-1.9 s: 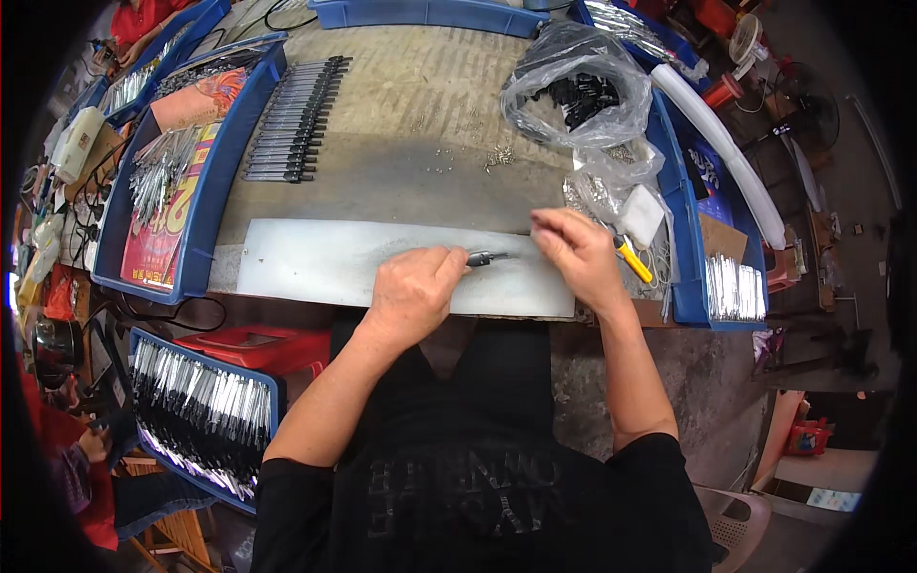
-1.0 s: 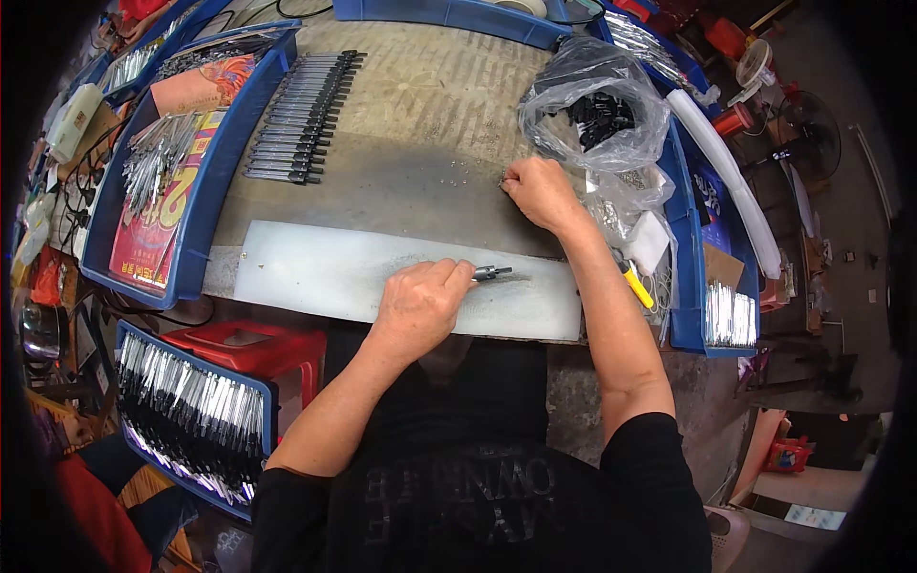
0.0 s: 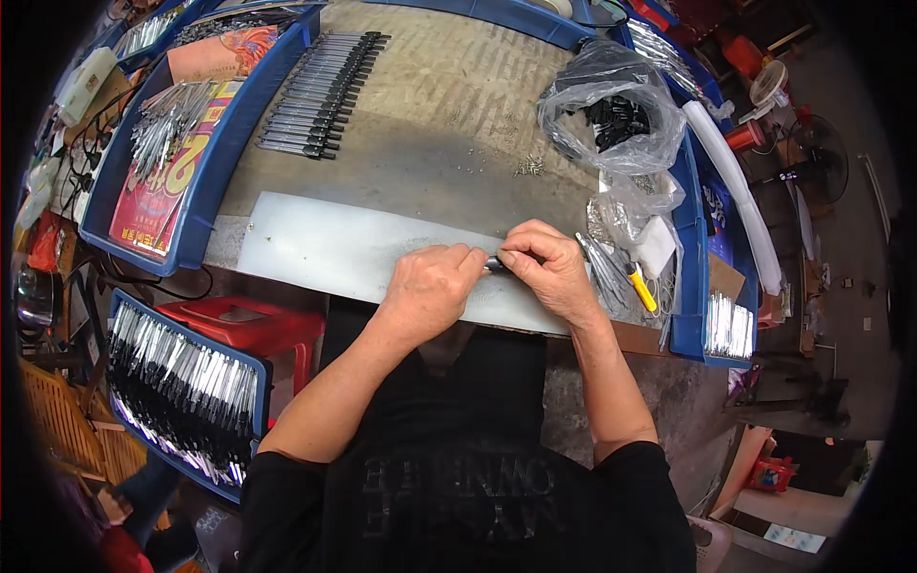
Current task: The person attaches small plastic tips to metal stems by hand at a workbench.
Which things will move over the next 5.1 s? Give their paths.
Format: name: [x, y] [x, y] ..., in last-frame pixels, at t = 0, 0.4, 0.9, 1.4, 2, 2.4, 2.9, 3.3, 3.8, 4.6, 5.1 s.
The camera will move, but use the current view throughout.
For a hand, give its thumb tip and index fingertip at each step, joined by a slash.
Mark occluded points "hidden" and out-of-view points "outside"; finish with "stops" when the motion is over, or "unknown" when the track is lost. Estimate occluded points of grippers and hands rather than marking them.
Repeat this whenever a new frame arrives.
metal stem assembly with black tip: [489, 264] [490, 263] [489, 263] [487, 264] [488, 265] [487, 264] [489, 264] [493, 264] [492, 262] [493, 262] [387, 192]
left hand: [482, 270]/[477, 261] [480, 273]/[475, 261] [478, 273]/[475, 258] [476, 273]/[474, 260] [476, 273]/[474, 260] [475, 273]/[475, 260] [478, 274]/[475, 259] [480, 274]/[476, 262] [478, 272]/[474, 258] [477, 273]/[479, 263] [377, 204]/[379, 188]
right hand: [506, 258]/[504, 252] [512, 261]/[511, 255] [527, 242]/[527, 233] [548, 173]/[550, 169] [548, 176]/[548, 171] [549, 179]/[551, 175] [532, 243]/[538, 242] [513, 265]/[519, 260] [508, 262]/[526, 255] [501, 258]/[503, 258] [506, 249]/[508, 237]

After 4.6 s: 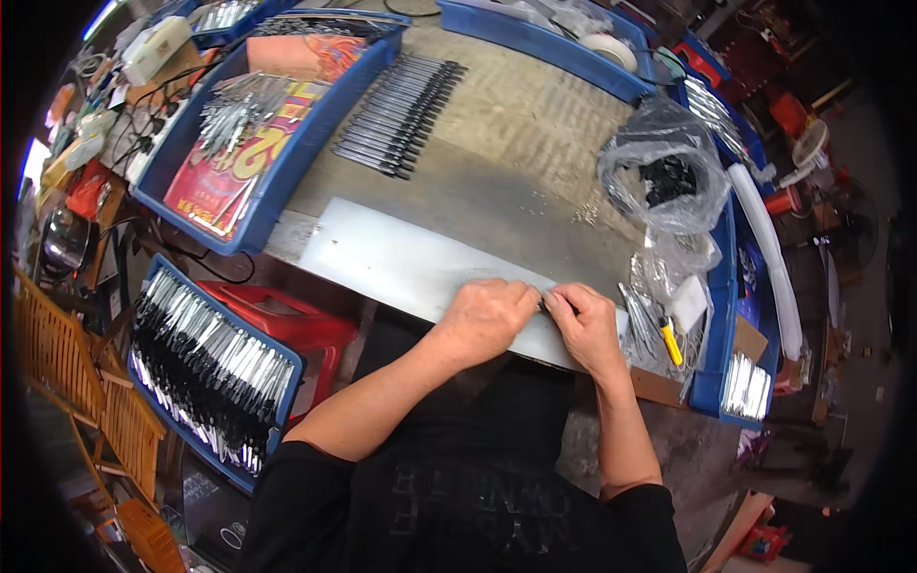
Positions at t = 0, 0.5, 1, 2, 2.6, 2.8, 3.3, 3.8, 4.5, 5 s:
metal stem assembly with black tip: [540, 299] [454, 219] [377, 179] [369, 174] stops
flat metal stem: hidden hidden hidden hidden [247, 146] [281, 145] [483, 283] [489, 320] [481, 330] [498, 336]
left hand: [525, 307]/[528, 299] [443, 229]/[448, 214] [367, 179]/[373, 172] [327, 144]/[331, 131] [244, 171]/[245, 169] [281, 132]/[286, 121] [491, 270]/[491, 260] [491, 307]/[486, 303] [486, 320]/[481, 316] [506, 331]/[500, 324]
right hand: [549, 297]/[551, 297] [554, 289]/[558, 278] [545, 293]/[551, 284] [552, 293]/[555, 288] [550, 292]/[554, 286] [551, 293]/[554, 290] [518, 325]/[519, 314] [559, 351]/[556, 341] [649, 318]/[646, 315] [657, 322]/[655, 322]

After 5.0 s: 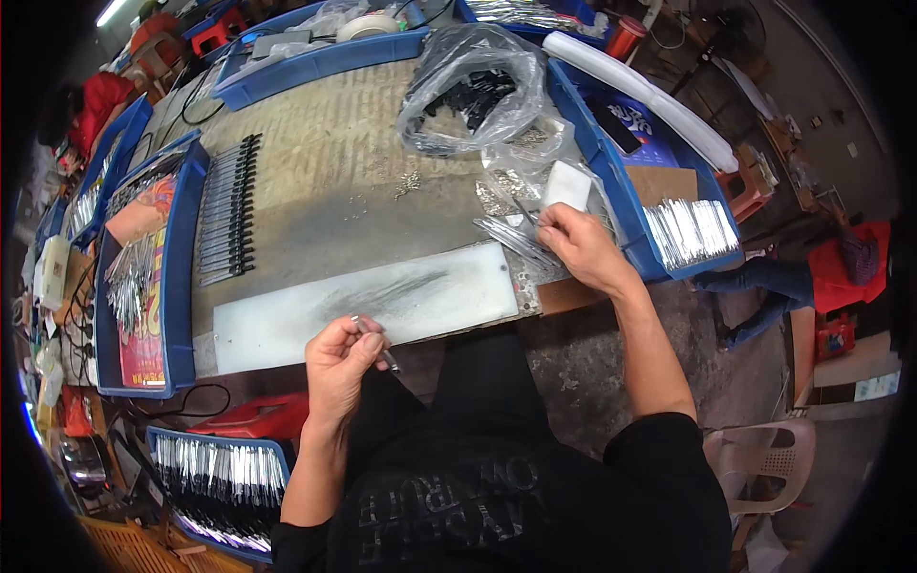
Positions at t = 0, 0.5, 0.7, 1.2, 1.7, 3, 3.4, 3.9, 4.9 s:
flat metal stem: [375, 342] [426, 325] [427, 323] [433, 322] [433, 321] [432, 322] [444, 356] [439, 301] [416, 282]
flat metal stem: [529, 215] [454, 299] [444, 310] [440, 315] [439, 315] [438, 317] [445, 353] [443, 303] [420, 285]
left hand: [377, 335]/[373, 331] [430, 313]/[434, 310] [433, 313]/[436, 308] [438, 315]/[443, 310] [437, 314]/[442, 309] [438, 315]/[441, 316] [455, 348]/[443, 354] [441, 300]/[435, 291] [412, 287]/[405, 282]
right hand: [544, 233]/[545, 232] [464, 321]/[456, 308] [452, 330]/[445, 320] [447, 331]/[441, 326] [445, 332]/[440, 328] [441, 333]/[438, 334] [448, 317]/[454, 313] [441, 279]/[450, 285] [463, 117]/[466, 112]

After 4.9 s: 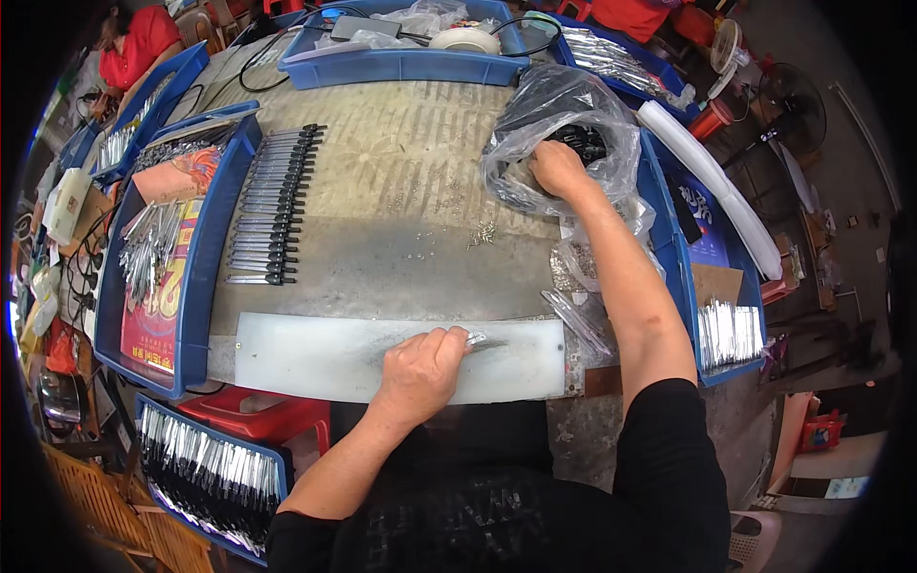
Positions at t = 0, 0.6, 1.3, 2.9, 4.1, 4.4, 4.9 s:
flat metal stem: [467, 340] [466, 338] [466, 371] [476, 409] stops
flat metal stem: [470, 344] [469, 344] [469, 376] [478, 413] stops
black plastic tip: hidden [547, 229] [512, 360] [487, 406] stops
left hand: [461, 342]/[456, 338] [460, 346]/[456, 339] [458, 379]/[454, 373] [472, 412]/[465, 403] stops
right hand: [538, 162]/[540, 156] [543, 212]/[536, 221] [515, 367]/[511, 350] [493, 392]/[495, 401] [497, 417]/[499, 398] stops

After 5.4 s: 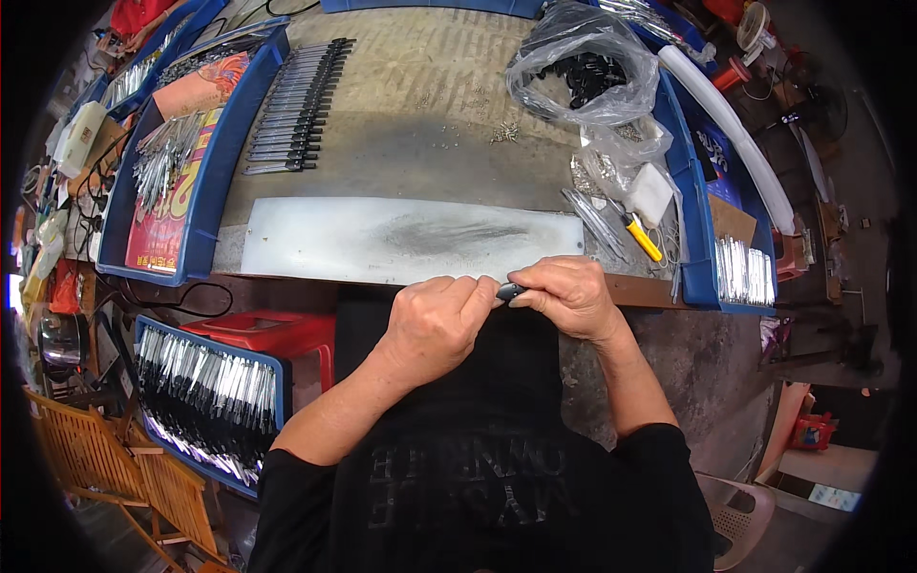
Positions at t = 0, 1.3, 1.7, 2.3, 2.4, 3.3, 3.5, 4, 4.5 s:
flat metal stem: [494, 295] [489, 264] [474, 234] [477, 237] stops
flat metal stem: [496, 301] [489, 270] [475, 240] [479, 242] stops
black plastic tip: [510, 291] [506, 264] [489, 234] stops
left hand: [490, 300]/[485, 284] [482, 272]/[480, 257] [470, 246]/[463, 237] [472, 248]/[465, 236] [473, 249]/[466, 237] [473, 249]/[465, 238] [471, 249]/[464, 237] [477, 250]/[468, 237] [479, 253]/[470, 237]
right hand: [512, 301]/[516, 279] [539, 262]/[537, 233] [541, 171]/[539, 163] [531, 154]/[515, 144] [534, 161]/[521, 152] [540, 167]/[549, 166] [542, 164]/[546, 165] [524, 205]/[530, 206] [507, 227]/[509, 226]

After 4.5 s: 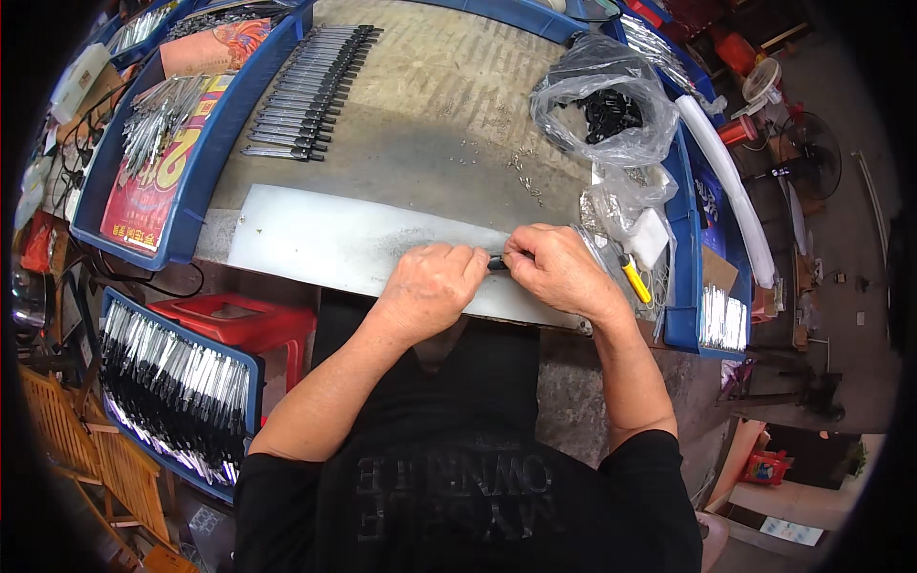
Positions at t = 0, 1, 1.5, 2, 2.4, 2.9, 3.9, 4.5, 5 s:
flat metal stem: [487, 261] [486, 260] [483, 259] [485, 259] [486, 260] [484, 259] [483, 266] [390, 208] [292, 165]
flat metal stem: [489, 266] [487, 264] [485, 265] [487, 265] [487, 265] [486, 263] [483, 272] [392, 213] [292, 170]
black plastic tip: [497, 262] [500, 262] [498, 261] [500, 261] [495, 261] [498, 259] [491, 266] [403, 207] [309, 163]
left hand: [481, 275]/[476, 259] [477, 272]/[473, 255] [477, 270]/[472, 256] [471, 271]/[468, 267] [481, 270]/[474, 259] [477, 269]/[472, 258] [474, 279]/[472, 270] [380, 223]/[379, 206] [285, 170]/[287, 158]
right hand: [516, 254]/[516, 252] [555, 208]/[558, 203] [548, 201]/[554, 199] [519, 258]/[527, 256] [510, 261]/[520, 261] [510, 263]/[524, 253] [498, 258]/[499, 261] [506, 261]/[506, 248] [499, 263]/[499, 254]

